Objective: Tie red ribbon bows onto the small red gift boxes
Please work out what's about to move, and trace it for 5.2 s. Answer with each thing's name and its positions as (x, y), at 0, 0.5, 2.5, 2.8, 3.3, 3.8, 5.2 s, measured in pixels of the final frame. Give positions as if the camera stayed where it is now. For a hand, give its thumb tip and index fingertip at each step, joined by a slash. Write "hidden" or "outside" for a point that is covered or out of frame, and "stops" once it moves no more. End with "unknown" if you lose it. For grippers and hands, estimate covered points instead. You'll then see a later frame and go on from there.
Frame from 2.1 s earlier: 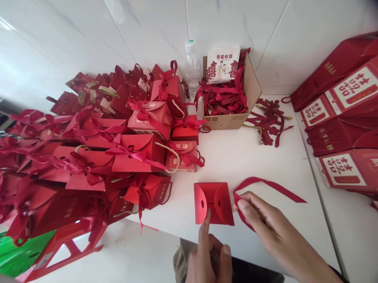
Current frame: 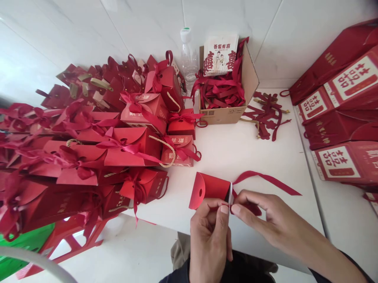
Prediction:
small red gift box: (211, 193) (211, 198) (220, 204) (220, 204) (221, 206) (215, 209) (226, 220)
red satin ribbon: (247, 176) (245, 178) (202, 204) (214, 203) (232, 205) (219, 190) (213, 199)
left hand: (226, 203)/(230, 211) (207, 208)/(200, 190) (136, 215)/(125, 206) (192, 211)/(194, 211) (202, 201)/(214, 206) (236, 217)/(238, 209) (215, 205)/(229, 205)
right hand: (230, 206)/(240, 215) (224, 206)/(224, 218) (246, 207)/(237, 197) (246, 211)/(243, 214) (256, 209)/(249, 197) (231, 232)/(208, 213) (231, 196)/(215, 192)

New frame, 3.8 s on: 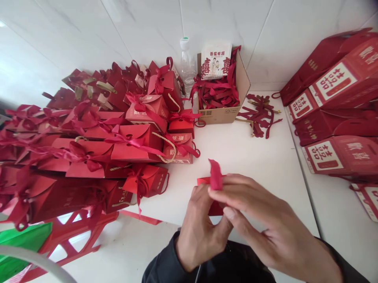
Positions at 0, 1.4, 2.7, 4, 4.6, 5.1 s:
small red gift box: (214, 198) (223, 204) (227, 205) stops
red satin ribbon: (216, 178) (211, 188) (221, 197) (221, 198) (222, 198) (223, 195)
left hand: (232, 202)/(234, 196) (213, 193)/(226, 192) (192, 196)/(196, 194) (209, 208)/(209, 213) (212, 196)/(220, 196) (217, 197)/(218, 202)
right hand: (228, 212)/(207, 194) (227, 184)/(214, 183) (255, 190)/(255, 196) (245, 186)/(239, 192) (240, 190)/(240, 179) (235, 195)/(229, 189)

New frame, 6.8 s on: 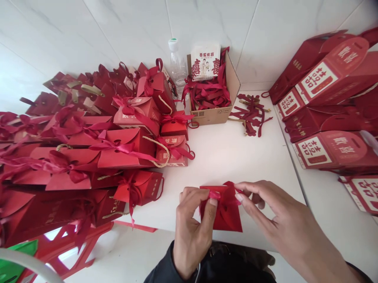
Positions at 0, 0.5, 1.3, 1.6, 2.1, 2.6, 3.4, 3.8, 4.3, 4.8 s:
red satin ribbon: (221, 196) (220, 196) (219, 197) (220, 195) (221, 199) (220, 199) (222, 206) (221, 207) (221, 208) (221, 210)
left hand: (214, 196)/(222, 197) (218, 194)/(228, 199) (224, 196)/(235, 213) (221, 191)/(232, 200) (221, 194)/(230, 204) (222, 196)/(224, 198) (210, 207)/(223, 211) (214, 208)/(225, 215) (201, 217)/(213, 218) (210, 222)/(199, 211)
right hand: (241, 196)/(235, 190) (235, 213)/(227, 217) (230, 201)/(218, 196) (229, 203)/(222, 197) (226, 200)/(216, 194) (229, 205)/(224, 211) (223, 202)/(222, 211) (223, 202)/(217, 206) (235, 195)/(237, 204) (236, 198)/(236, 201)

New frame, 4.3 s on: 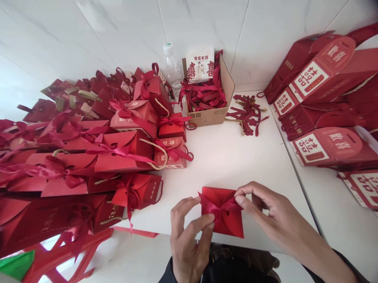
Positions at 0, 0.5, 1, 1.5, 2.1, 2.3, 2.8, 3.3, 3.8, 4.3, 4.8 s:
small red gift box: (222, 211) (222, 211) (222, 211) (222, 211) (222, 211) (222, 211) (222, 211) (222, 211) (217, 221) stops
red satin ribbon: (220, 209) (220, 211) (220, 213) (220, 212) (221, 216) (219, 221) (219, 220) (218, 220) (220, 216) stops
left hand: (201, 219)/(212, 219) (209, 223)/(198, 213) (199, 225)/(202, 213) (192, 226)/(199, 215) (208, 232)/(216, 235) (202, 240)/(207, 227) (198, 230)/(205, 234) (199, 231)/(203, 229) (208, 221)/(215, 214) (217, 222)/(219, 205) (205, 220)/(204, 205)
right hand: (234, 195)/(237, 205) (235, 198)/(236, 201) (240, 195)/(238, 196) (241, 197)/(240, 199) (235, 196)/(235, 198) (234, 198)/(234, 201) (234, 197)/(235, 203) (243, 197)/(241, 192) (226, 236)/(221, 244) (240, 206)/(238, 211) (232, 209)/(233, 215)

